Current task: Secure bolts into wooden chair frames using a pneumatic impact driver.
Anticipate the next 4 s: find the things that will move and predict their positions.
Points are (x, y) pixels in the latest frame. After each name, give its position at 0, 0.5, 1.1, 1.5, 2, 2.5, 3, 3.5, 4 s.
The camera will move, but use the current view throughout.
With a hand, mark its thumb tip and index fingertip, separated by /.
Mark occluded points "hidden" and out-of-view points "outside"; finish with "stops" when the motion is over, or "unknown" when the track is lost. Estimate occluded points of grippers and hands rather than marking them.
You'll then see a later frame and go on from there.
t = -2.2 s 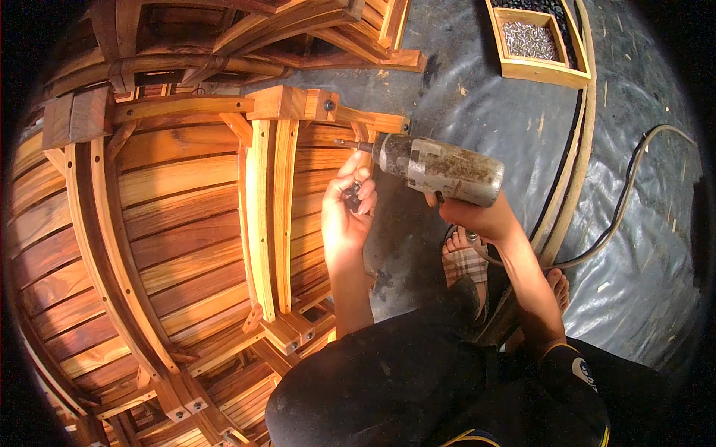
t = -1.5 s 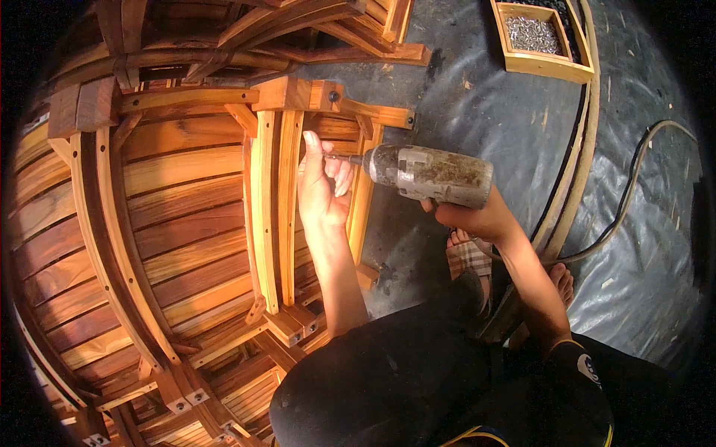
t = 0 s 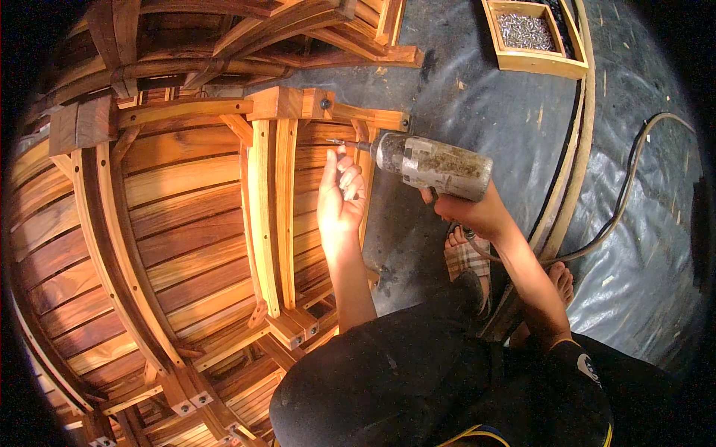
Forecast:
grey impact driver: (436, 167) (439, 165) (428, 172) (425, 172) (410, 147) (393, 125) (394, 122) stops
handful of black caps and bolts: (346, 188) (346, 179) (336, 184) (335, 180) hidden hidden hidden hidden (344, 217)
bolt with black cap: (335, 142) (339, 139) (322, 149) (330, 149) (312, 121) (301, 106) stops
left hand: (327, 155)/(338, 151) (331, 151)/(346, 147) (304, 147)/(329, 144) (310, 143)/(332, 144) (303, 127)/(320, 112) (301, 120)/(309, 106) (302, 121)/(309, 105) (299, 124)/(307, 106) (339, 188)/(349, 176)
right hand: (430, 200)/(424, 172) (438, 197)/(427, 169) (426, 205)/(420, 178) (425, 202)/(417, 176) (410, 184)/(412, 149) (393, 154)/(389, 125) (394, 151)/(391, 124) stops

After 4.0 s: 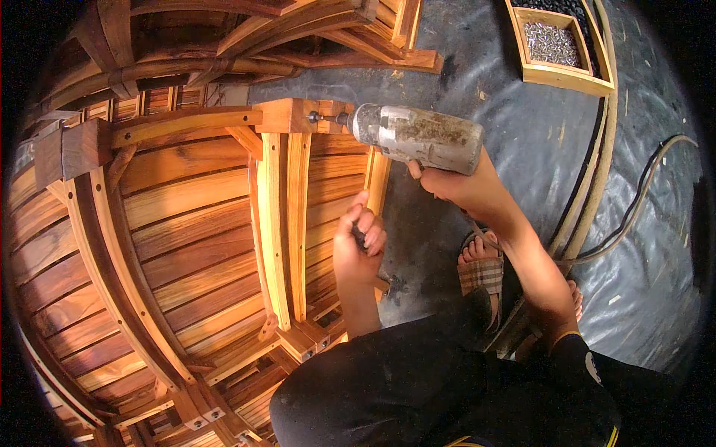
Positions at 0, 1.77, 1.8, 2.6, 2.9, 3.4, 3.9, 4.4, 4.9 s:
grey impact driver: (420, 136) (411, 125) (411, 125) (408, 126) (407, 127) (424, 158) (459, 195) (482, 182) (479, 188)
handful of black caps and bolts: (359, 235) (407, 233) (406, 234) (405, 234) (397, 238) (359, 229) (349, 197) (385, 196) (388, 188)
bolt with black cap: hidden hidden hidden hidden hidden hidden (342, 159) (360, 127) (359, 139)
left hand: (354, 205)/(364, 192) (409, 214)/(422, 197) (409, 213)/(421, 196) (399, 207)/(414, 204) (387, 207)/(401, 210) (334, 192)/(358, 195) (318, 146)/(347, 152) (356, 153)/(385, 151) (362, 159)/(390, 157)
right hand: (414, 171)/(412, 138) (417, 158)/(409, 129) (416, 157)/(409, 129) (409, 159)/(407, 129) (409, 162)/(404, 129) (425, 190)/(417, 156) (458, 235)/(449, 202) (476, 224)/(469, 195) (475, 221)/(466, 198)

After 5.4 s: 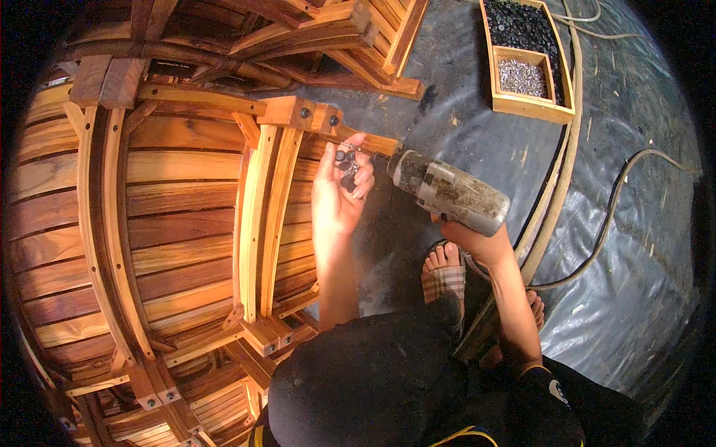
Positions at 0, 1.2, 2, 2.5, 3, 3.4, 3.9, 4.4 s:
grey impact driver: (450, 192) (436, 199) (449, 158) (354, 38) (329, 30) (333, 30) outside outside
handful of black caps and bolts: (348, 179) (348, 185) (328, 150) (183, 115) (185, 99) (192, 97) (269, 136) hidden
bolt with black cap: (341, 155) (341, 150) (316, 113) (161, 65) (160, 58) (164, 57) (156, 60) (151, 58)
left hand: (328, 142)/(359, 138) (320, 136)/(349, 137) (299, 94)/(334, 95) (137, 79)/(170, 31) (131, 75)/(162, 29) (136, 71)/(168, 27) (235, 90)/(258, 60) (363, 208)/(369, 194)
right hand: (444, 228)/(438, 203) (434, 234)/(429, 202) (441, 201)/(436, 175) (345, 119)/(331, 95) (323, 96)/(308, 83) (332, 97)/(319, 85) (355, 58)/(315, 28) (375, 24)/outside

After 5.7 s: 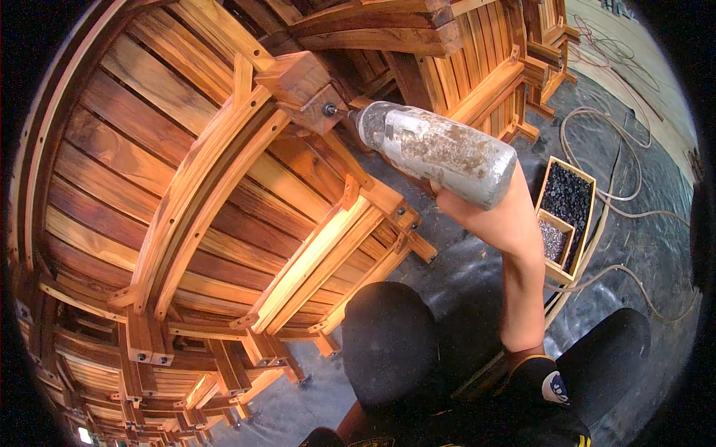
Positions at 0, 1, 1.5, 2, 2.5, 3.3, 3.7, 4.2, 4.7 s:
grey impact driver: (436, 151) (435, 149) (459, 224) (458, 227) (463, 226) (462, 214) (477, 211) (482, 208) (479, 216)
bolt with black cap: hidden hidden hidden (353, 146) (362, 147) (371, 132) (379, 128) (383, 126) (382, 146)
left hand: (387, 314)/(394, 311) (360, 285)/(370, 285) (288, 203)/(307, 208) (339, 122)/(363, 142) (350, 124)/(378, 139) (363, 148)/(389, 150) (371, 155)/(385, 152) (382, 151)/(389, 149) (357, 140)/(384, 141)
right hand: (439, 194)/(437, 161) (437, 193)/(436, 160) (443, 271)/(455, 226) (450, 267)/(455, 225) (451, 261)/(455, 230) (443, 246)/(446, 218) (458, 247)/(462, 216) (459, 245)/(464, 215) (467, 251)/(467, 223)

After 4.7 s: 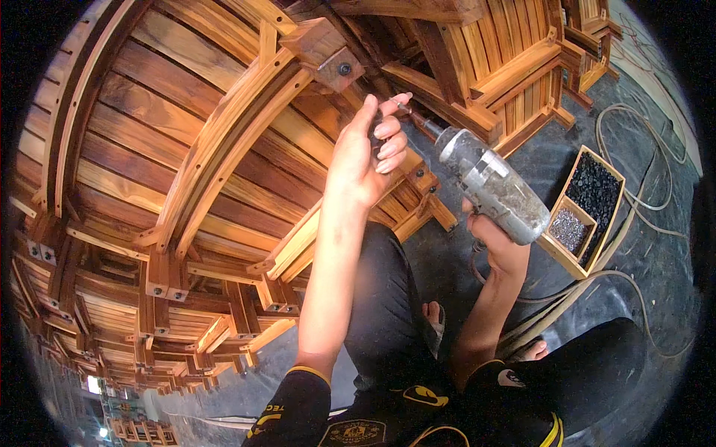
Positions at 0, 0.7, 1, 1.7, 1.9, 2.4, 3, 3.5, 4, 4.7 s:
grey impact driver: (492, 184) (477, 186) (486, 190) (485, 188) (483, 185) (478, 194) (481, 186) (473, 193) (463, 190) (465, 103)
bolt with black cap: (399, 105) (372, 115) (389, 123) (381, 123) (377, 121) (393, 127) (394, 111) (376, 105) (374, 102) (345, 42)
left hand: (375, 98)/(403, 101) (369, 92)/(400, 110) (386, 102)/(408, 121) (375, 100)/(402, 128) (368, 99)/(393, 122) (382, 101)/(417, 122) (378, 88)/(400, 107) (358, 86)/(391, 102) (360, 81)/(388, 93) (339, 64)/(355, 29)
right hand: (477, 218)/(480, 190) (463, 224)/(470, 191) (469, 227)/(475, 186) (467, 223)/(474, 188) (468, 217)/(476, 186) (461, 227)/(477, 195) (458, 223)/(471, 193) (452, 223)/(464, 194) (444, 217)/(455, 186) (452, 148)/(457, 117)

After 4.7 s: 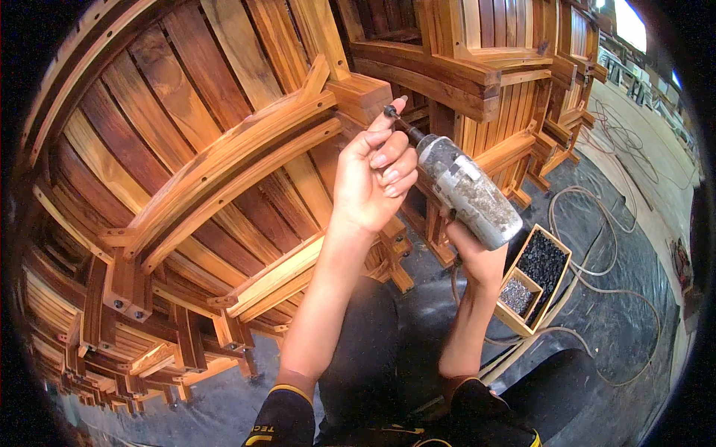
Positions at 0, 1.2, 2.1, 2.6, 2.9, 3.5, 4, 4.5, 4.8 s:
grey impact driver: (468, 190) (481, 183) (507, 170) (510, 167) (512, 170) (523, 163) (508, 165) (509, 168) (498, 170)
bolt with black cap: (390, 112) (390, 109) (395, 107) (394, 104) (400, 106) (411, 100) (404, 103) (406, 101) (398, 103)
right hand: (450, 224)/(457, 200) (463, 218)/(467, 196) (494, 217)/(490, 186) (497, 216)/(494, 180) (496, 219)/(493, 184) (503, 216)/(497, 181) (486, 222)/(484, 189) (484, 220)/(485, 184) (474, 221)/(476, 178)

